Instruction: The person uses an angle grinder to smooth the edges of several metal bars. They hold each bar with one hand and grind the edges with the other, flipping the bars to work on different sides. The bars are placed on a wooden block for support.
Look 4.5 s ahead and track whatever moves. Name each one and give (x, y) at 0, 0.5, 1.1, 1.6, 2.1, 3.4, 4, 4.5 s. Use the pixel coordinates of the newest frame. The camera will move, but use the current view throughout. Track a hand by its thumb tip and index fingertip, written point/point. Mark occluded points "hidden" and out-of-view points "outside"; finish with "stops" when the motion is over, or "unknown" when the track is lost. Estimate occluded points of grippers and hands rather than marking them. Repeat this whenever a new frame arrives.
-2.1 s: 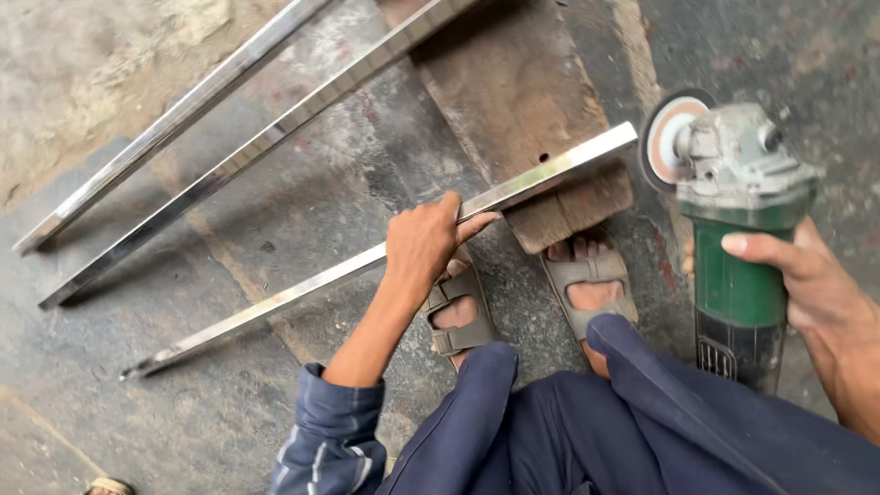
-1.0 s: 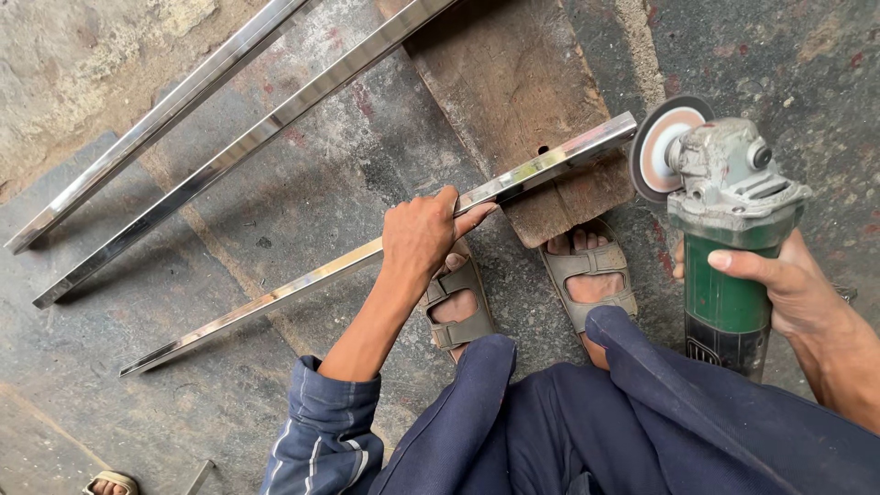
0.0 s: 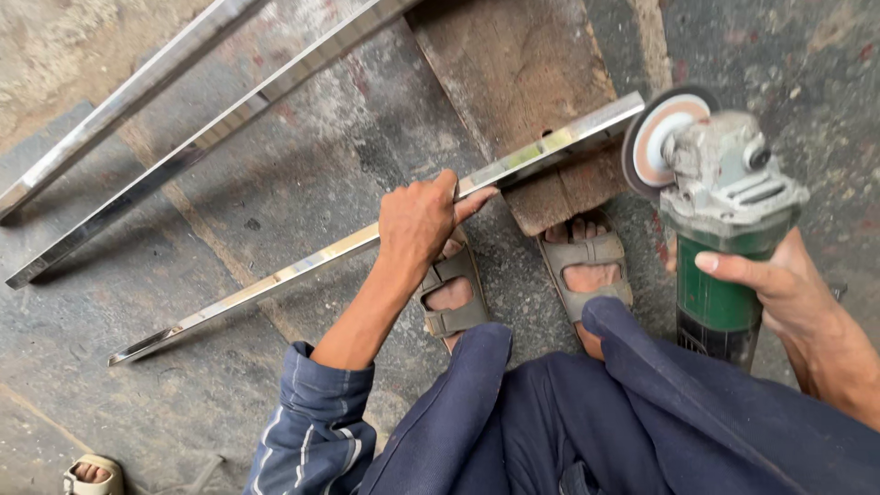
green angle grinder: (722, 237) (721, 242) (743, 226) (744, 222) (739, 214) (759, 194) (767, 268) (779, 267)
shiny square metal bar: (385, 230) (386, 230) (388, 237) (391, 240) (390, 240) (390, 236) (303, 247) hidden
left hand: (492, 195)/(439, 207) (495, 195)/(440, 207) (498, 200)/(444, 211) (458, 196)/(457, 183) (456, 197)/(455, 184) (492, 206)/(445, 209) (51, 348)/(107, 321) (21, 311)/outside
right hand: (703, 264)/(689, 204) (697, 269)/(689, 215) (723, 250)/(712, 189) (722, 245)/(709, 192) (721, 233)/(711, 183) (746, 212)/(735, 173) (773, 184)/(745, 179) (782, 183)/(750, 189)

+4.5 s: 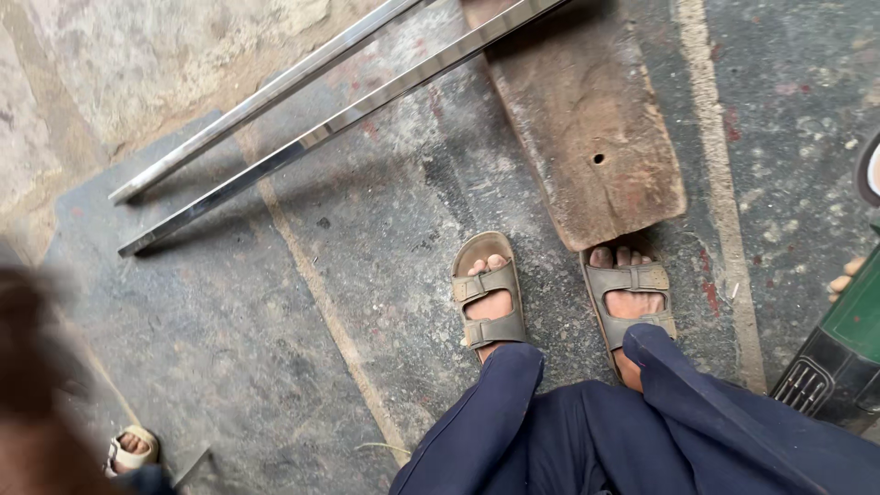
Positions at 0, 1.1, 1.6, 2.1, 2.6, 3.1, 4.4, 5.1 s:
green angle grinder: (846, 327) (813, 295) (798, 278) (787, 273) (791, 260) (815, 268) (791, 273) (797, 273)
shiny square metal bar: hidden (433, 261) (438, 265) (440, 266) (442, 266) (452, 263) (460, 265) (466, 263)
left hand: (159, 250)/(75, 283) (535, 238)/(487, 246) (541, 246)/(491, 253) (539, 245)/(491, 252) (539, 245)/(492, 253) (567, 240)/(519, 237) (565, 241)/(522, 242) (556, 240)/(522, 221)
right hand: (847, 238)/(812, 244) (801, 310)/(782, 262) (780, 288)/(758, 251) (775, 285)/(752, 245) (780, 272)/(751, 233) (797, 282)/(791, 239) (781, 283)/(757, 242) (778, 282)/(769, 251)

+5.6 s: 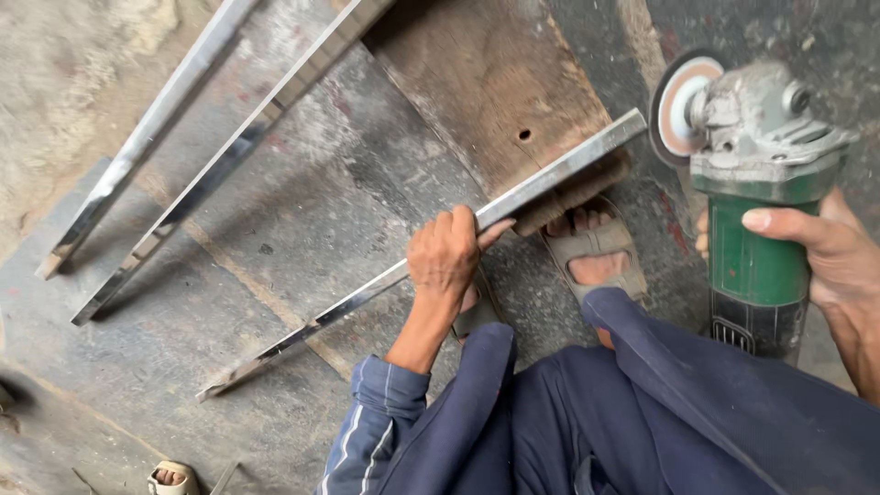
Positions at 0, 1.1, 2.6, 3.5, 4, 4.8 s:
green angle grinder: (760, 199) (782, 216) (762, 177) (831, 191) (803, 192) (766, 208)
shiny square metal bar: (419, 263) (430, 259) (429, 267) (178, 409) stops
shiny square metal bar: (250, 131) (250, 131) (250, 131) (250, 131) (362, 215) (391, 242)
left hand: (508, 220)/(459, 236) (513, 236)/(465, 241) (468, 229)/(466, 214) (275, 198)/(210, 168) (458, 175)/(414, 191) (481, 210)/(433, 215)
right hand: (747, 221)/(723, 179) (772, 240)/(746, 192) (750, 200)/(725, 153) (826, 149)/(793, 136) (775, 222)/(766, 167) (752, 228)/(727, 183)

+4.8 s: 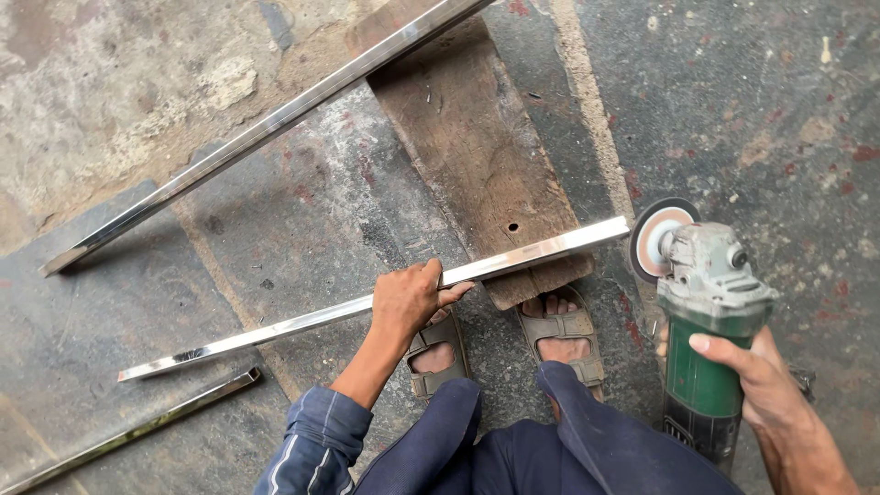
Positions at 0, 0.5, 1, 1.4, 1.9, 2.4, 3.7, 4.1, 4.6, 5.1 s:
green angle grinder: (708, 327) (701, 325) (693, 328) (697, 322) (702, 317) (706, 316) (700, 294) (694, 289) (681, 303) (700, 305)
left hand: (469, 286)/(426, 284) (469, 286)/(425, 287) (466, 284)/(424, 283) (468, 287)/(425, 285) (469, 289)/(429, 289) (471, 291)/(429, 290) (472, 289)/(429, 290) (471, 290)/(429, 292) (464, 293)/(421, 291) (449, 279)/(417, 291)
right hand: (695, 342)/(679, 300) (688, 341)/(675, 296) (680, 345)/(665, 302) (686, 340)/(677, 292) (689, 336)/(675, 294) (693, 336)/(681, 291) (688, 312)/(676, 268) (686, 305)/(671, 262) (667, 321)/(653, 280) (690, 318)/(673, 276)

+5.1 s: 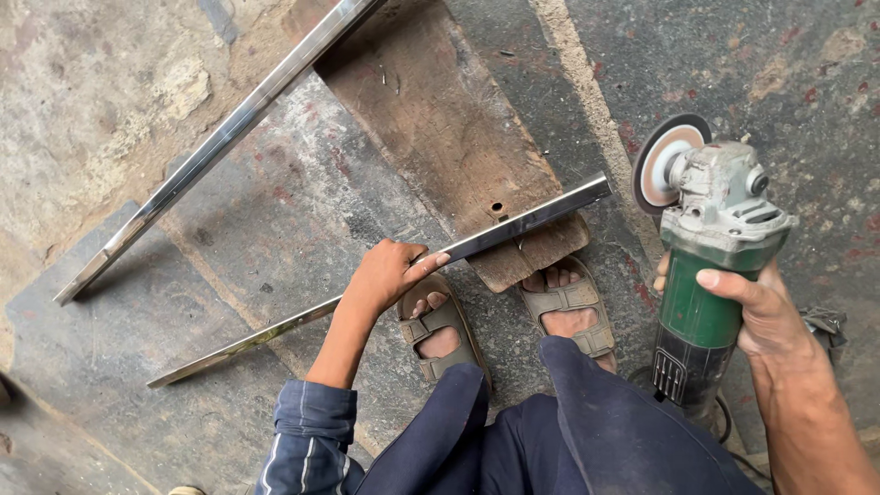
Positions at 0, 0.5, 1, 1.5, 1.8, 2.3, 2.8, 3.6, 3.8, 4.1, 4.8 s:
green angle grinder: (712, 258) (694, 248) (690, 244) (701, 265) (690, 252) (711, 253) (705, 288) (698, 284) (705, 275) (695, 264) (703, 290)
shiny square metal bar: (382, 286) (382, 285) (388, 287) (385, 287) (384, 285) (379, 274) (380, 277) (378, 267) (370, 261) stops
left hand: (446, 259)/(417, 273) (449, 260)/(420, 270) (455, 276)/(419, 275) (451, 260)/(422, 273) (456, 272)/(419, 276) (438, 240)/(410, 252) (441, 242)/(415, 255) (457, 252)/(412, 241) (453, 232)/(415, 249) (456, 239)/(418, 234) (458, 235)/(417, 233)
right hand: (700, 276)/(682, 229) (683, 267)/(664, 221) (679, 260)/(663, 216) (688, 286)/(668, 232) (679, 271)/(658, 227) (698, 268)/(682, 214) (688, 311)/(670, 256) (678, 304)/(668, 266) (683, 296)/(677, 251) (678, 288)/(663, 236) (682, 316)/(671, 271)

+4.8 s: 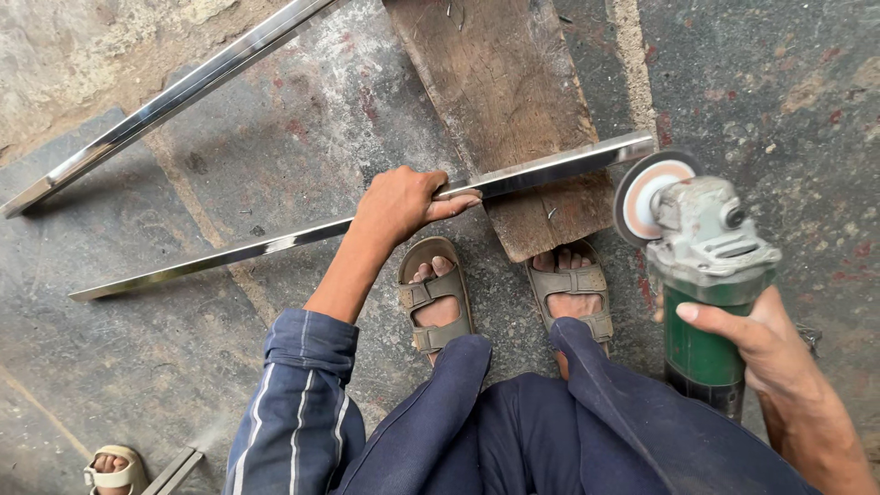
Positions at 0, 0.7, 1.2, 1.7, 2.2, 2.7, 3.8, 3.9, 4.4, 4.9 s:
green angle grinder: (708, 289) (754, 276) (787, 273) (796, 273) outside (786, 320) (777, 275) (768, 278) (767, 280) (755, 273)
shiny square metal bar: (371, 220) (366, 201) (277, 228) (67, 293) (337, 244) (338, 246) (358, 265) stops
left hand: (471, 206)/(426, 199) (214, 239)/(209, 249) unknown
right hand: (687, 310)/(676, 269) (730, 286)/(728, 248) (765, 282)/(762, 265) (762, 289)/(775, 259) (792, 301)/(820, 259) (743, 355)/(764, 306) (750, 288)/(741, 269) (745, 289)/(736, 270) (740, 293)/(731, 276) (728, 287)/(722, 259)

